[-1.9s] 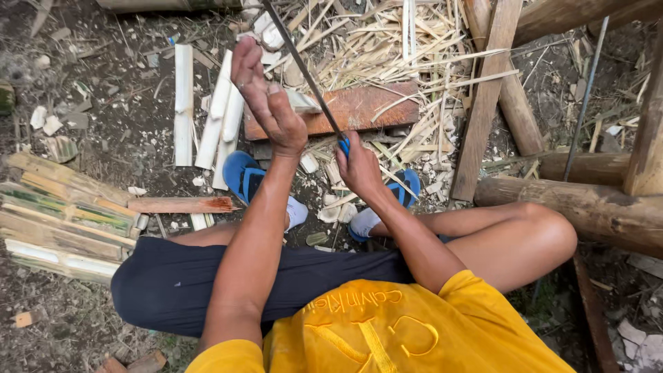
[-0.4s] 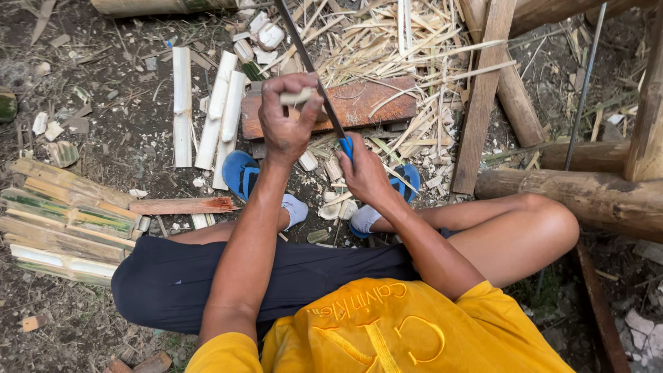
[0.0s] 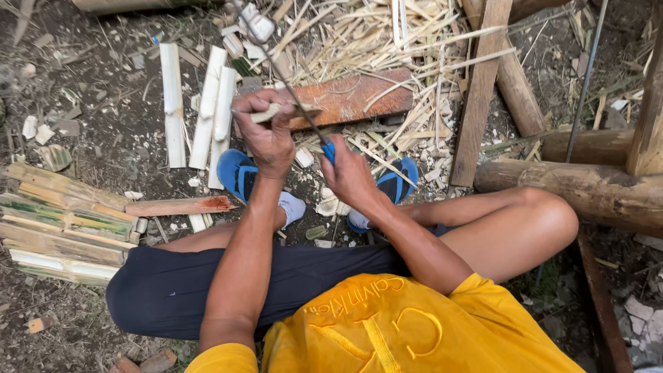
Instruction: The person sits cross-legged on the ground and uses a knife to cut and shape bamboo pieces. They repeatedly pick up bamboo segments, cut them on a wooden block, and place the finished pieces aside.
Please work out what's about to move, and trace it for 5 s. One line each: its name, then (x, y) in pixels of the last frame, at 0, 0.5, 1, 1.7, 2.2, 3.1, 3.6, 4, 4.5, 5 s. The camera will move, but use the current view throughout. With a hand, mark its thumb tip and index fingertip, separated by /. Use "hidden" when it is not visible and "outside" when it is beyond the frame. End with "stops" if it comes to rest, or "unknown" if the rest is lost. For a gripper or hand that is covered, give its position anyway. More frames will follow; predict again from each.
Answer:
machete with blue handle: (290, 91) (313, 119) (327, 122) (299, 93) (318, 111) (308, 109) (286, 102) (303, 110) (242, 159) (275, 123)
split bamboo slat: (282, 111) (276, 117) (284, 123) (274, 115) (273, 114) (262, 119) (254, 108) (240, 85) (84, 190) (65, 228)
left hand: (290, 113)/(265, 110) (270, 120)/(247, 117) (267, 117)/(246, 112) (284, 109)/(254, 106) (276, 105)/(251, 107) (249, 104)/(242, 99) (245, 105)/(227, 97) (280, 101)/(258, 80) (104, 181)/(86, 193) (201, 131)/(198, 126)
right hand: (328, 161)/(334, 149) (331, 165)/(335, 154) (346, 162)/(354, 145) (318, 151)/(324, 144) (332, 151)/(339, 143) (326, 149)/(331, 137) (322, 158)/(328, 147) (327, 161)/(331, 153) (281, 192)/(287, 181) (305, 170)/(312, 167)

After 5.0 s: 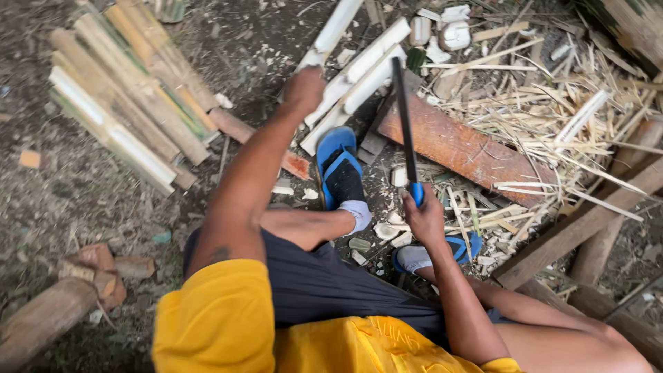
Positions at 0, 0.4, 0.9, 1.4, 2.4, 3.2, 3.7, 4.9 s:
machete with blue handle: (407, 133) (443, 163) (484, 173) (534, 173) (445, 112) (522, 152) (519, 158) (463, 133)
split bamboo slat: (357, 70) (377, 69) (522, 132) (567, 247) (574, 238) (581, 236) (558, 226) (579, 218)
left hand: (319, 82)/(319, 74) (355, 81)/(350, 69) (482, 110)/(474, 78) (482, 182)/(494, 169) (457, 178)/(467, 170) (478, 175)/(499, 156) (470, 173)/(478, 164) (481, 165)/(479, 154)
right hand: (404, 193)/(411, 193) (428, 216)/(431, 217) (446, 212)/(450, 214) (492, 251)/(515, 237) (447, 201)/(462, 194) (481, 232)/(500, 220) (482, 227)/(503, 216) (445, 185)/(459, 182)

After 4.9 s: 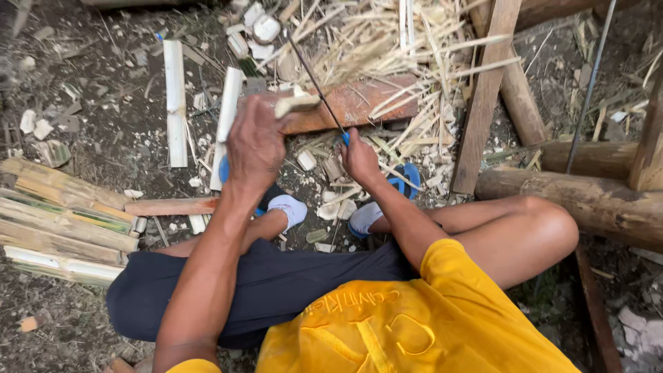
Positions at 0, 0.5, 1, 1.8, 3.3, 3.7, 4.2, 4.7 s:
machete with blue handle: (319, 93) (326, 106) (291, 95) (316, 115) (320, 103) (299, 106) (309, 118) (317, 120)
split bamboo slat: (296, 104) (280, 105) (285, 109) (285, 131) (285, 112) (286, 115) (274, 117) (275, 118)
left hand: (291, 111)/(277, 104) (249, 75)/(251, 72) (275, 93)/(220, 63) (247, 129)/(235, 88) (251, 106)/(260, 112) (271, 105)/(274, 94) (238, 107)/(236, 97) (250, 105)/(234, 97)
right hand: (339, 142)/(349, 132) (345, 160)/(354, 151) (328, 149)/(337, 137) (347, 158)/(355, 148) (343, 157)/(350, 143) (319, 157)/(323, 143) (324, 157)/(330, 146) (331, 166)/(340, 155)

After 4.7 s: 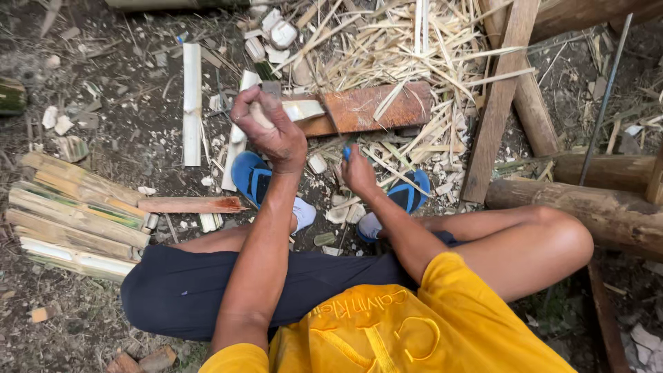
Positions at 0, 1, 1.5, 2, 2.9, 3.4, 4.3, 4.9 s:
machete with blue handle: (329, 114) (333, 98) (253, 145) (287, 122) (364, 120) (350, 91) (331, 90) (329, 93)
split bamboo slat: (290, 111) (273, 88) (154, 145) (68, 252) stops
split bamboo slat: (237, 132) (237, 132) (237, 132) (237, 132) (273, 71) (324, 117) (318, 113) (321, 110)
left hand: (269, 97)/(254, 87) (276, 81)/(229, 71) (146, 131)/(108, 148) (192, 130)/(195, 123) (284, 59)/(275, 40) (317, 125)/(307, 116) (317, 127)/(307, 118) (304, 127)/(300, 118)
right hand: (342, 162)/(350, 151) (354, 146)/(360, 137) (295, 184)/(299, 173) (315, 168)/(325, 162) (368, 170)/(373, 168) (371, 174)/(380, 152) (358, 166)/(366, 147) (353, 148)/(361, 138)

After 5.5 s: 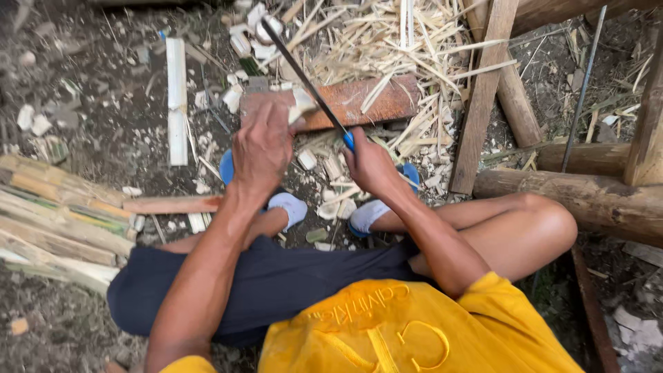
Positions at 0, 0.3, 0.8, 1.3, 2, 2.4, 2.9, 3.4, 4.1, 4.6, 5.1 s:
machete with blue handle: (310, 87) (303, 79) (297, 74) (284, 75) (326, 104) (336, 95) (295, 88) (278, 83) (318, 101) (338, 117) (343, 68)
split bamboo slat: (300, 105) (305, 102) (302, 103) (301, 101) (285, 114) (282, 117) (311, 126) (311, 113) (314, 104) (311, 112) (298, 105)
left hand: (298, 123)/(286, 120) (301, 117)/(294, 107) (295, 114)/(291, 100) (296, 118)/(284, 113) (267, 119)/(253, 105) (263, 113)/(250, 89) (303, 131)/(288, 123) (297, 131)/(284, 123) (296, 126)/(283, 117) (288, 132)/(278, 120) (286, 88)/(262, 58)
right hand: (340, 155)/(349, 146) (345, 156)/(355, 146) (340, 153)/(350, 142) (338, 150)/(345, 133) (343, 150)/(353, 146) (353, 156)/(363, 151) (347, 165)/(354, 158) (342, 155)/(348, 143) (344, 151)/(352, 140) (354, 158)/(360, 149) (361, 155)/(368, 135)

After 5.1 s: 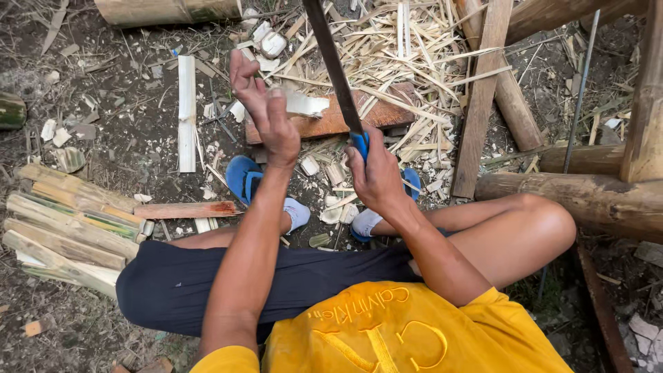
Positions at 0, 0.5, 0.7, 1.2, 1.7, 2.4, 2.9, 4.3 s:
machete with blue handle: (336, 70) (318, 64) (321, 89) (303, 88) (324, 115) (324, 120) (405, 89) (333, 117)
split bamboo slat: (290, 104) (300, 94) (300, 88) (297, 94) (288, 100) (289, 105) (316, 136) (306, 118)
left hand: (280, 90)/(257, 61) (288, 72)/(254, 45) (292, 68)/(251, 39) (270, 87)/(272, 87) (262, 91)/(265, 89) (260, 94)/(262, 87) (319, 127)/(315, 114) (286, 111)/(299, 125)
right hand: (355, 154)/(361, 134) (345, 142)/(354, 124) (338, 134)/(346, 119) (335, 149)/(342, 136) (343, 153)/(348, 149) (347, 166)/(353, 156) (387, 151)/(397, 147) (346, 155)/(353, 144)

